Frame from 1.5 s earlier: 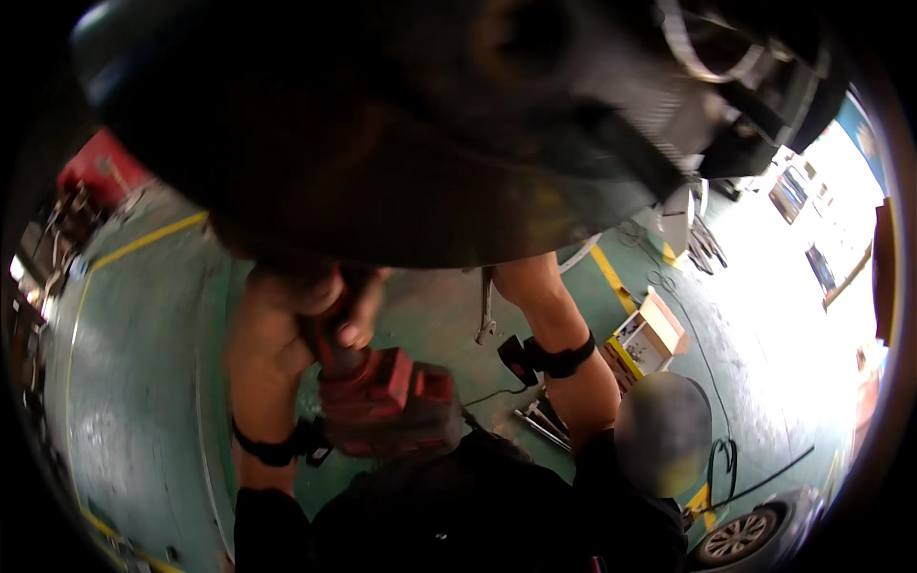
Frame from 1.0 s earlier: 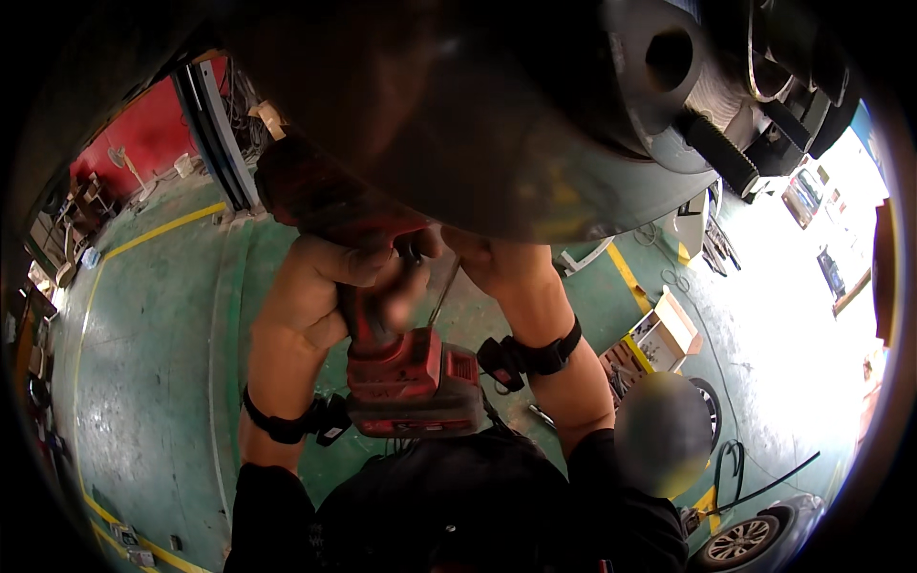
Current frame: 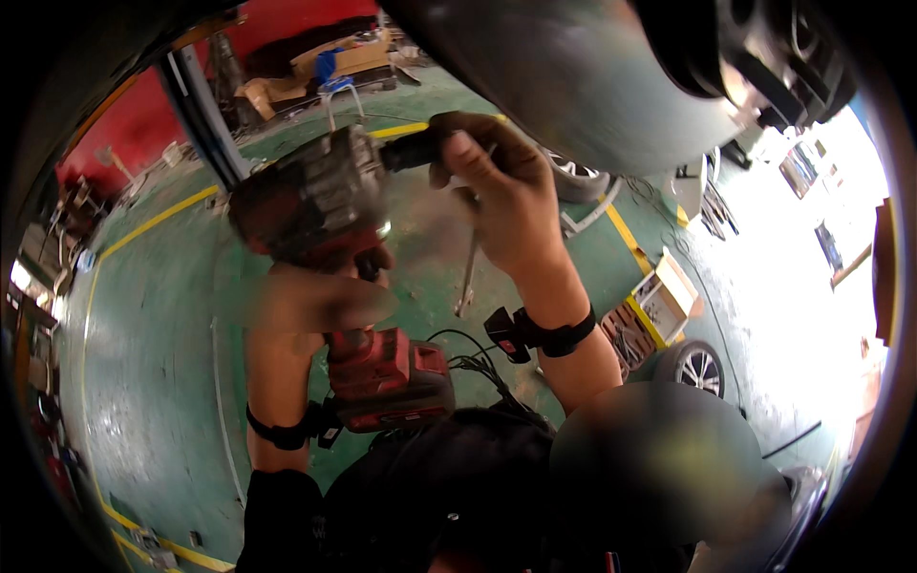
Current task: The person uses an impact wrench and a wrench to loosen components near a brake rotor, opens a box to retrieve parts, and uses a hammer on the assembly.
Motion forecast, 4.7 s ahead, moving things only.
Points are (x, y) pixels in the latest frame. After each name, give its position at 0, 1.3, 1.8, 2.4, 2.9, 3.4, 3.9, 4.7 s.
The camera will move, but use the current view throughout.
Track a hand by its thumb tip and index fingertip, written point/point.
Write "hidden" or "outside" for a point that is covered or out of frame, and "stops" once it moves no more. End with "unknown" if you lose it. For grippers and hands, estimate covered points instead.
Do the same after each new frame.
red cordless impact wrench: (344, 272) (489, 315) (490, 469) (344, 538) (287, 540) (297, 548) (289, 547) (317, 572)
steel combination wrench: (471, 255) hidden (447, 500) hidden hidden hidden hidden hidden
red and white box lid: hidden hidden (249, 564) (249, 564) (249, 564) (251, 564) (211, 562) hidden
dark impact socket: (413, 149) hidden (470, 557) outside outside outside outside outside
left hand: (364, 269)/(377, 256) (516, 345)/(532, 356) (462, 488)/(467, 505) (313, 568)/(330, 564) (269, 572)/(276, 564) outside/(278, 570) outside/(278, 571) outside
right hand: (452, 143)/(436, 131) (575, 399)/(571, 399) outside (217, 526)/(199, 525) (246, 544)/(222, 548) (261, 549)/(238, 559) (208, 549)/(210, 548) unknown

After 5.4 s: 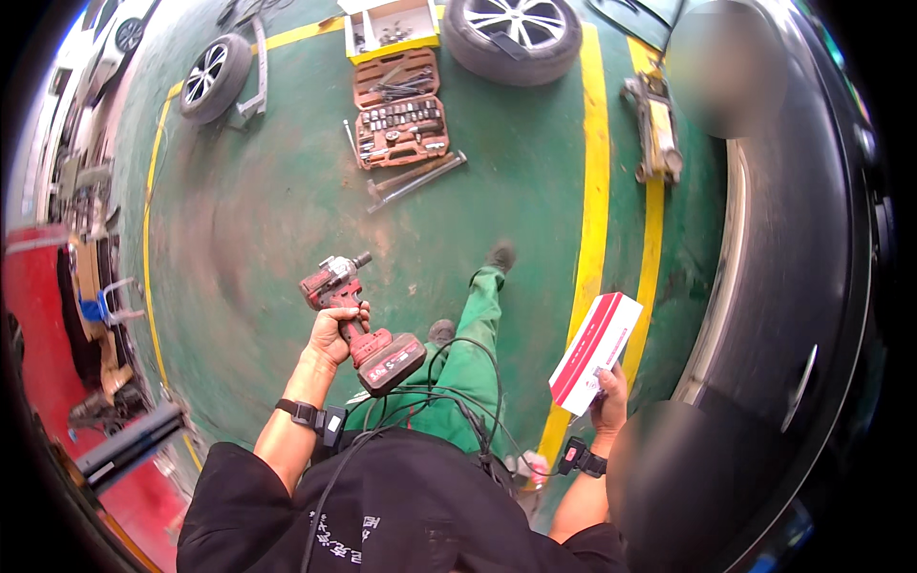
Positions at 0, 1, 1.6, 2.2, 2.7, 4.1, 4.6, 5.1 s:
red cordless impact wrench: (354, 322) (375, 214) (376, 186) (377, 178) stops
red and white box lid: (595, 352) (547, 210) (505, 148) (216, 94) hidden hidden hidden hidden
dark impact socket: (362, 259) hidden (378, 142) hidden hidden hidden hidden hidden
left hand: (355, 312)/(360, 301) (378, 206)/(385, 206) (373, 191)/(375, 195) (184, 136)/(235, 115) (39, 188)/(65, 106) unknown
right hand: (606, 370)/(596, 346) (549, 211)/(564, 216) (474, 145)/(530, 144) (186, 124)/(293, 97) unknown

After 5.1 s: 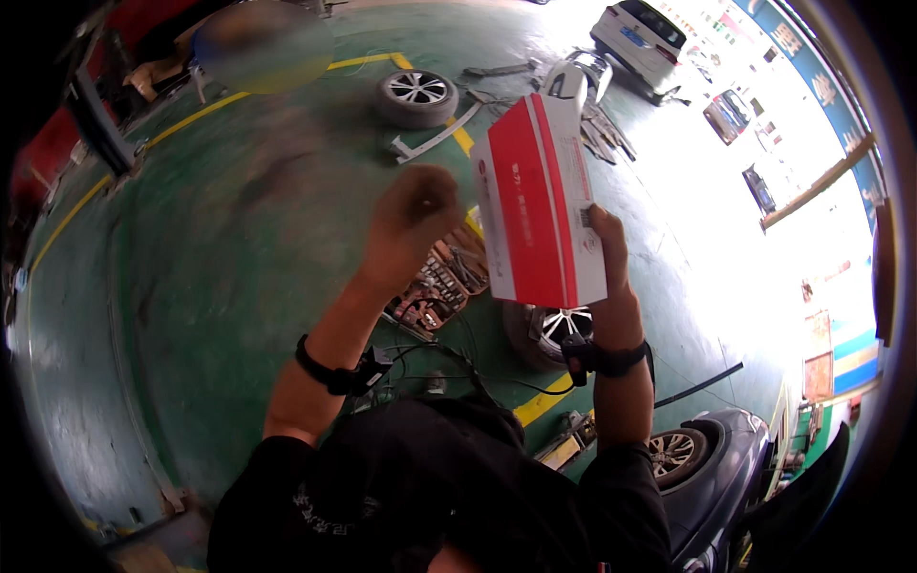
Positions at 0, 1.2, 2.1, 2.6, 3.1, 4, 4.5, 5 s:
red and white box lid: (542, 203) (515, 213) (518, 227) (519, 233) (517, 235) (481, 222) (455, 214) (415, 224)
white box base with black lining: hidden hidden hidden hidden hidden (438, 196) (404, 188) (369, 221)
left hand: (456, 211)/(444, 182) (480, 191)/(473, 163) (486, 204)/(496, 180) (489, 210)/(502, 186) (488, 215)/(490, 187) (457, 217)/(458, 184) (427, 214)/(412, 183) (380, 229)/(362, 188)
right hand: (590, 208)/(532, 202) (542, 231)/(531, 203) (547, 248)/(539, 216) (542, 254)/(542, 225) (543, 252)/(542, 227) (506, 235)/(504, 212) (482, 222)/(477, 204) (436, 232)/(442, 205)

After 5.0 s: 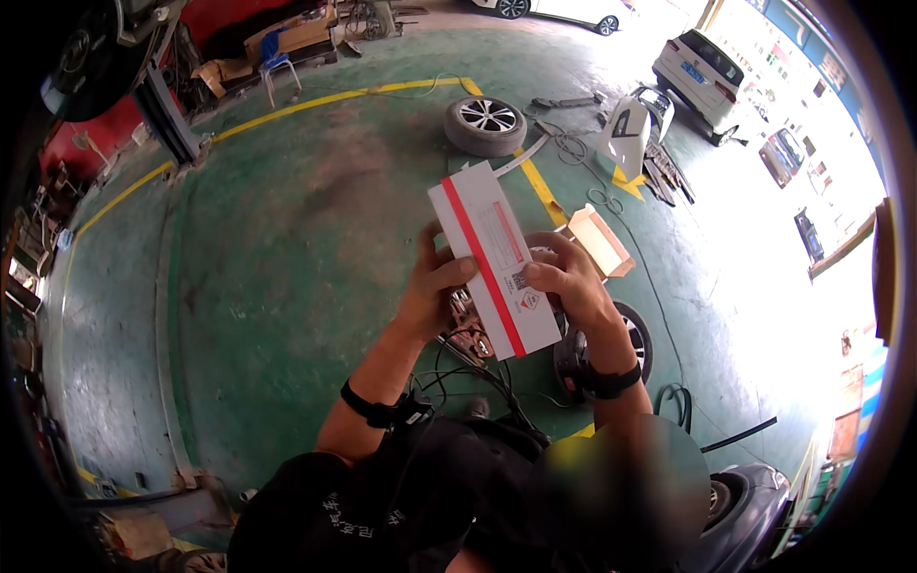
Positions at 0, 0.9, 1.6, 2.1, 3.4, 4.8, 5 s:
red and white box lid: (502, 259) (527, 245) (432, 269) (366, 277) (415, 303) (410, 291) (410, 291)
white box base with black lining: (458, 251) (364, 285) (342, 319) (317, 310) (374, 318) (382, 290) (382, 290)
left hand: (471, 262)/(452, 218) (290, 282)/(322, 261) (300, 317)/(331, 299) (294, 294)/(311, 292) (363, 310)/(359, 320) (405, 339)/(403, 344) (402, 343)/(402, 348)
right hand: (525, 270)/(526, 243) (546, 262)/(568, 233) (423, 303)/(427, 273) (390, 274)/(388, 293) (427, 316)/(430, 322) (433, 322)/(430, 327) (471, 342)/(483, 351)

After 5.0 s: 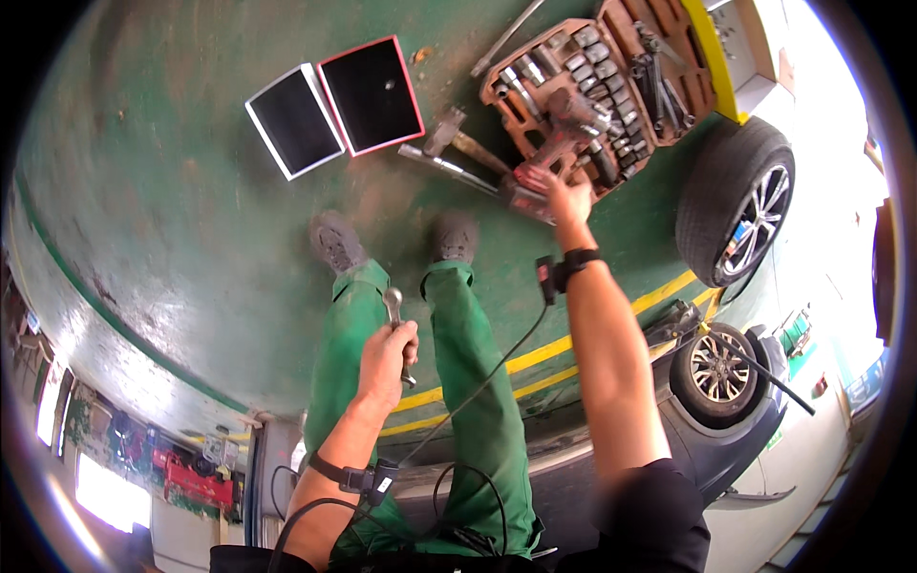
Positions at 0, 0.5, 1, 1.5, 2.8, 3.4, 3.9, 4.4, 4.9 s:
red cordless impact wrench: (556, 148) (549, 156) (489, 227) (548, 159) hidden hidden hidden (572, 250) (572, 250)
steel combination wrench: (398, 337) (395, 313) (395, 272) (349, 319) hidden hidden hidden outside (495, 439)
left hand: (409, 324)/(414, 339) (406, 312)/(410, 298) (416, 270)/(408, 256) (353, 318)/(365, 306) unknown
right hand: (545, 173)/(567, 183) (526, 178)/(540, 181) (499, 261)/(507, 236) (539, 194)/(554, 183) unknown

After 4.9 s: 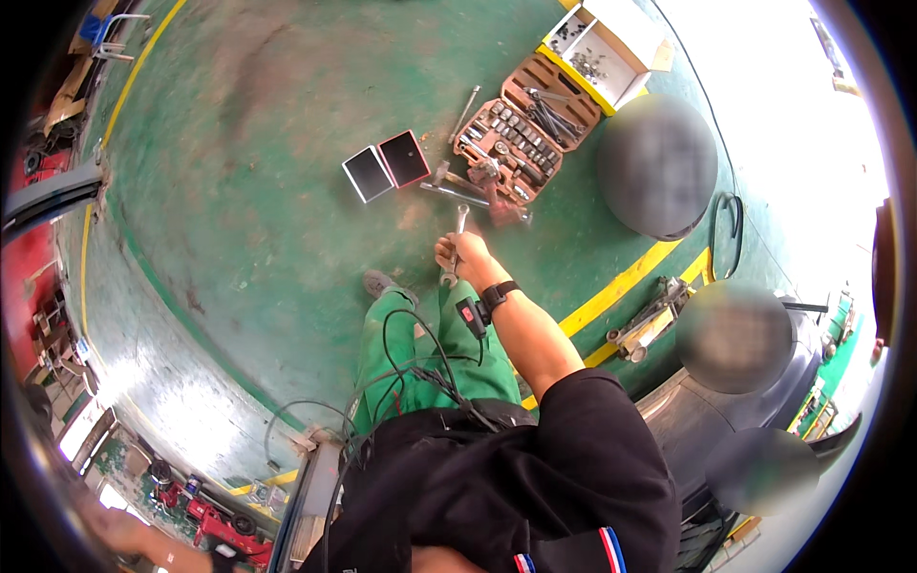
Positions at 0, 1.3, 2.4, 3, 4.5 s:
red cordless impact wrench: (494, 189) (500, 192) (381, 291) (289, 424) (380, 262)
steel combination wrench: (456, 246) (529, 182) hidden hidden hidden
left hand: (94, 474)/(83, 453) (438, 244)/(458, 253) (272, 278)/(303, 268) (210, 431)/(233, 411) (338, 227)/(350, 224)
right hand: (450, 237)/(444, 235) (491, 202)/(512, 189) (394, 322)/(371, 293) (311, 430)/(283, 404) (379, 270)/(381, 267)

